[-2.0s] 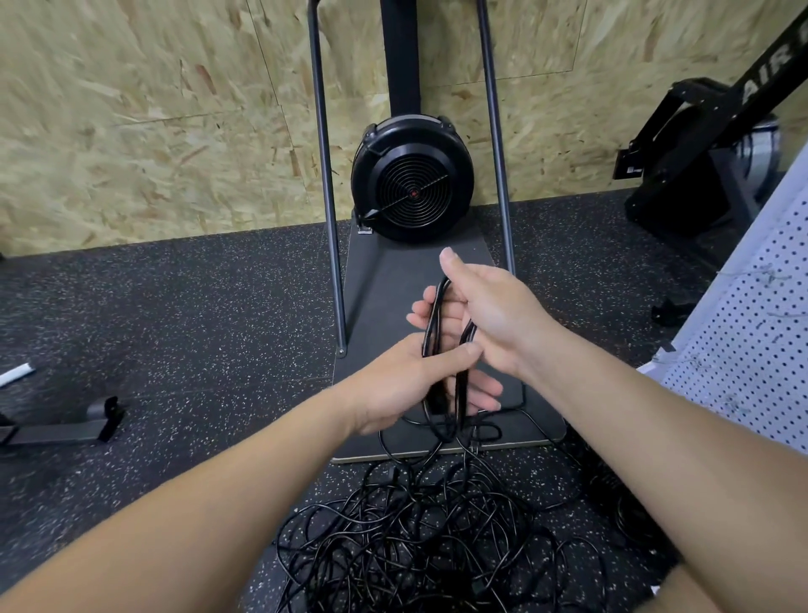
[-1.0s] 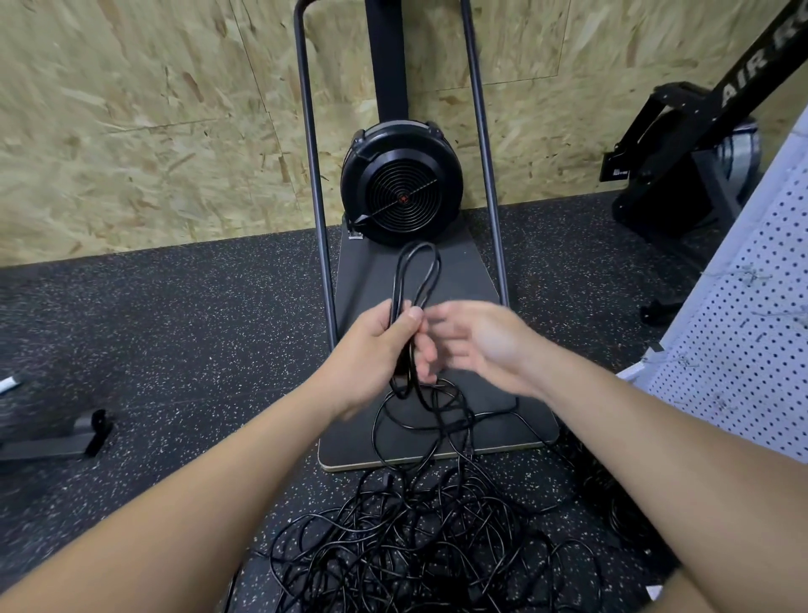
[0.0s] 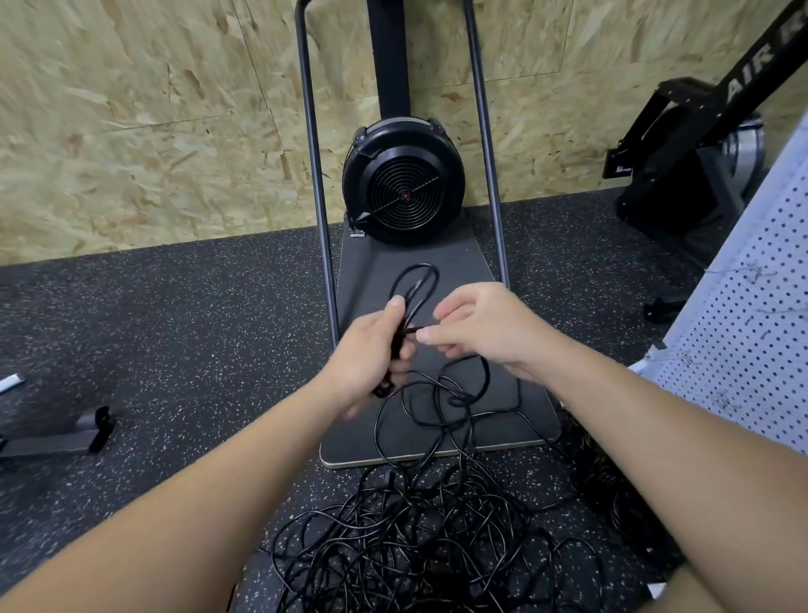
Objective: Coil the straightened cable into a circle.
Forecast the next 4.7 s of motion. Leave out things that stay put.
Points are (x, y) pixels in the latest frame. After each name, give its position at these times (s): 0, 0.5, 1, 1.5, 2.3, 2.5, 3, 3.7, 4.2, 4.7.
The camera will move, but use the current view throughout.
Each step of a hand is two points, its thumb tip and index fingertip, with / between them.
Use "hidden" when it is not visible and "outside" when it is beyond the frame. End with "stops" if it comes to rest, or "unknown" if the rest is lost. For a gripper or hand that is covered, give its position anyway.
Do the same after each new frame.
long black cable: (404, 322) (396, 305) (430, 335) (420, 327) (353, 290) (357, 305) (405, 334) (404, 332) (416, 328) (380, 297)
left hand: (401, 297)/(409, 334) (379, 284)/(382, 338) (456, 345)/(443, 351) (453, 336)/(445, 361) (380, 290)/(383, 305) (373, 309)/(373, 329) (438, 350)/(422, 359) (443, 338)/(436, 364) (452, 332)/(434, 359) (412, 296)/(404, 314)
right hand: (419, 341)/(438, 328) (432, 295)/(438, 316) (451, 274)/(469, 264) (456, 256)/(464, 284) (428, 408)/(415, 400) (407, 368)/(397, 363) (442, 304)/(451, 296) (436, 284)/(437, 306) (457, 264)/(461, 281) (429, 390)/(418, 374)

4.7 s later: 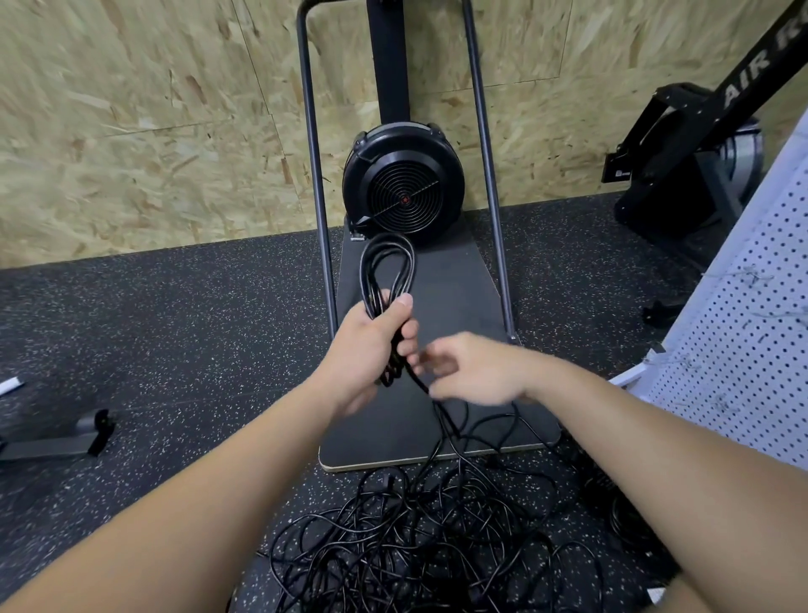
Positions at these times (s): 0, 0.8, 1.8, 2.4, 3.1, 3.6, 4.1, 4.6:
long black cable: (379, 301) (400, 332) (397, 305) (380, 306) (335, 295) (405, 351) (375, 319) (412, 340)
left hand: (410, 300)/(402, 318) (444, 337)/(436, 351) (420, 294)/(447, 325) (414, 306)/(419, 322) (359, 297)/(349, 324) (438, 379)/(423, 377) (407, 323)/(401, 341) (448, 352)/(445, 364)
right hand: (427, 393)/(416, 377) (416, 318)/(438, 317) (444, 264)/(436, 277) (439, 324)/(433, 308) (405, 376)/(419, 381) (421, 312)/(422, 311) (438, 320)/(442, 338) (455, 278)/(453, 286)

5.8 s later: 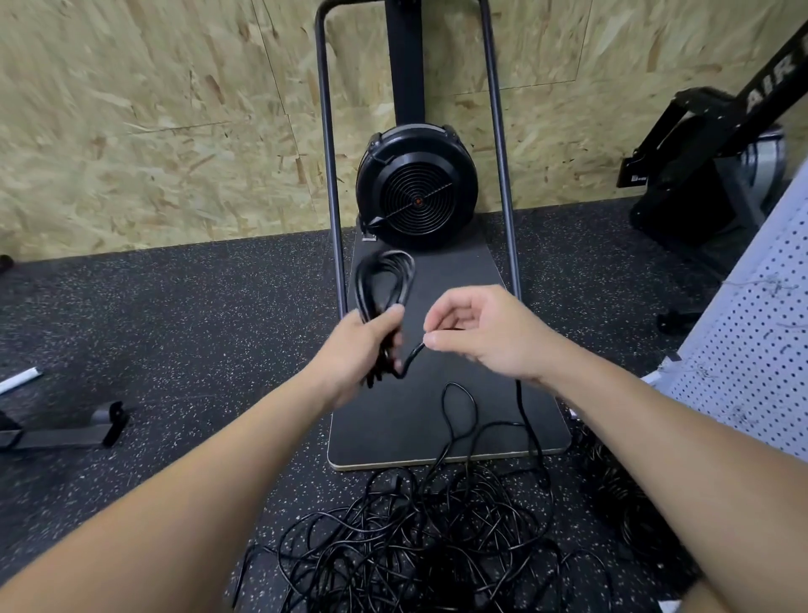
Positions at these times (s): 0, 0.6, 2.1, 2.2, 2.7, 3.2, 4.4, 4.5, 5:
long black cable: (374, 308) (393, 323) (422, 330) (405, 316) (340, 284) (399, 322) (425, 336) (421, 331) (384, 303)
left hand: (403, 308)/(398, 329) (424, 330)/(415, 343) (453, 330)/(455, 352) (439, 317)/(444, 333) (377, 290)/(378, 291) (444, 315)/(439, 349) (464, 345)/(455, 359) (459, 340)/(457, 355) (417, 302)/(423, 328)
right hand: (426, 343)/(433, 336) (454, 342)/(463, 327) (469, 266)/(479, 266) (469, 291)/(466, 281) (444, 394)/(456, 399) (429, 327)/(444, 325) (461, 280)/(468, 280) (461, 277)/(470, 280) (428, 391)/(429, 354)

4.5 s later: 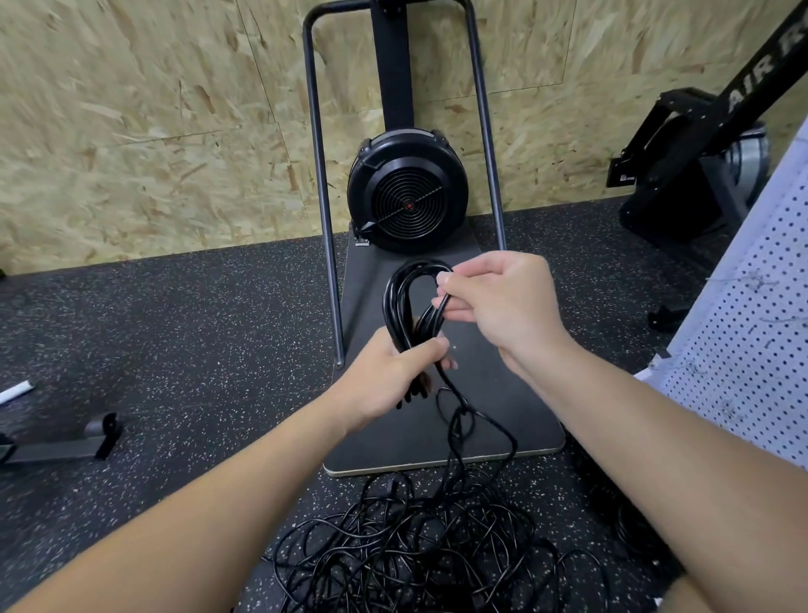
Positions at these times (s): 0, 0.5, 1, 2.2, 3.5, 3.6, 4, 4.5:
long black cable: (407, 335) (371, 309) (375, 306) (386, 332) (404, 330) (385, 321) (345, 296) (365, 315)
left hand: (444, 344)/(443, 358) (404, 307)/(409, 332) (400, 302)/(402, 343) (416, 350)/(407, 356) (437, 339)/(434, 353) (423, 324)/(417, 339) (382, 294)/(378, 299) (406, 301)/(403, 333)
right hand: (444, 281)/(454, 284) (416, 395)/(417, 358) (432, 384)/(440, 384) (418, 330)/(427, 312) (447, 279)/(455, 279) (452, 289)/(461, 272) (398, 409)/(400, 391) (409, 319)/(413, 336)

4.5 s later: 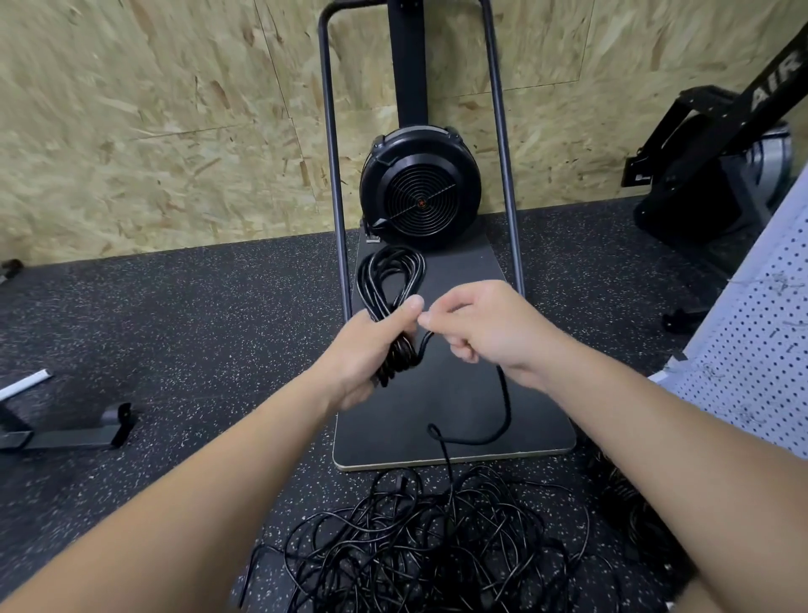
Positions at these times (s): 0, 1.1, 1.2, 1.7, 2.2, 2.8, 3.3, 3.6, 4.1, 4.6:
long black cable: (384, 310) (371, 317) (383, 325) (426, 338) (398, 321) (339, 286) (344, 287) (341, 284) (371, 304) (404, 326)
left hand: (425, 297)/(420, 329) (407, 338)/(392, 339) (415, 346)/(409, 344) (461, 347)/(469, 367) (433, 337)/(429, 344) (374, 291)/(372, 296) (379, 288)/(374, 305) (378, 286)/(377, 293) (406, 297)/(401, 325) (429, 352)/(426, 352)
right hand: (427, 314)/(432, 332) (435, 305)/(441, 319) (442, 295)/(444, 313) (447, 275)/(457, 275) (465, 273)/(471, 251) (422, 349)/(425, 362) (424, 359)/(439, 346) (450, 310)/(464, 332) (419, 324)/(428, 333) (440, 318)/(440, 295)

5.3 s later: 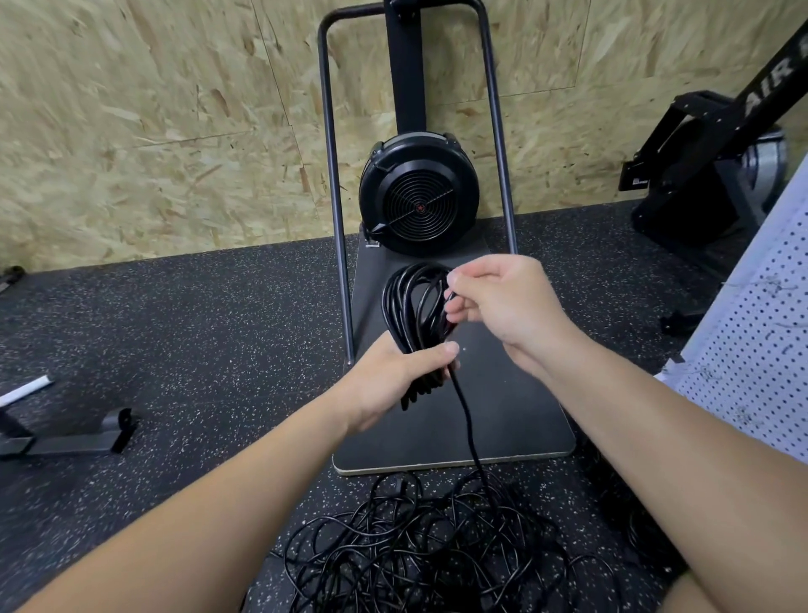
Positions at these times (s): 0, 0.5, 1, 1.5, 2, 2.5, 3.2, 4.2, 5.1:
long black cable: (417, 336) (377, 288) (315, 284) (385, 311) (432, 350) (431, 354) (412, 356) (402, 346) (455, 415)
left hand: (453, 348)/(452, 348) (412, 305)/(416, 301) (352, 294)/(352, 297) (415, 330)/(421, 333) (460, 394)/(448, 386) (449, 404)/(448, 394) (440, 399)/(420, 406) (406, 380)/(397, 382) (431, 423)/(433, 371)
right hand: (458, 283)/(453, 287) (425, 393)/(424, 367) (435, 310)/(455, 339) (426, 331)/(454, 359) (430, 332)/(433, 305) (440, 341)/(443, 329) (424, 317)/(419, 307) (443, 362)/(456, 386) (439, 376)/(464, 370)

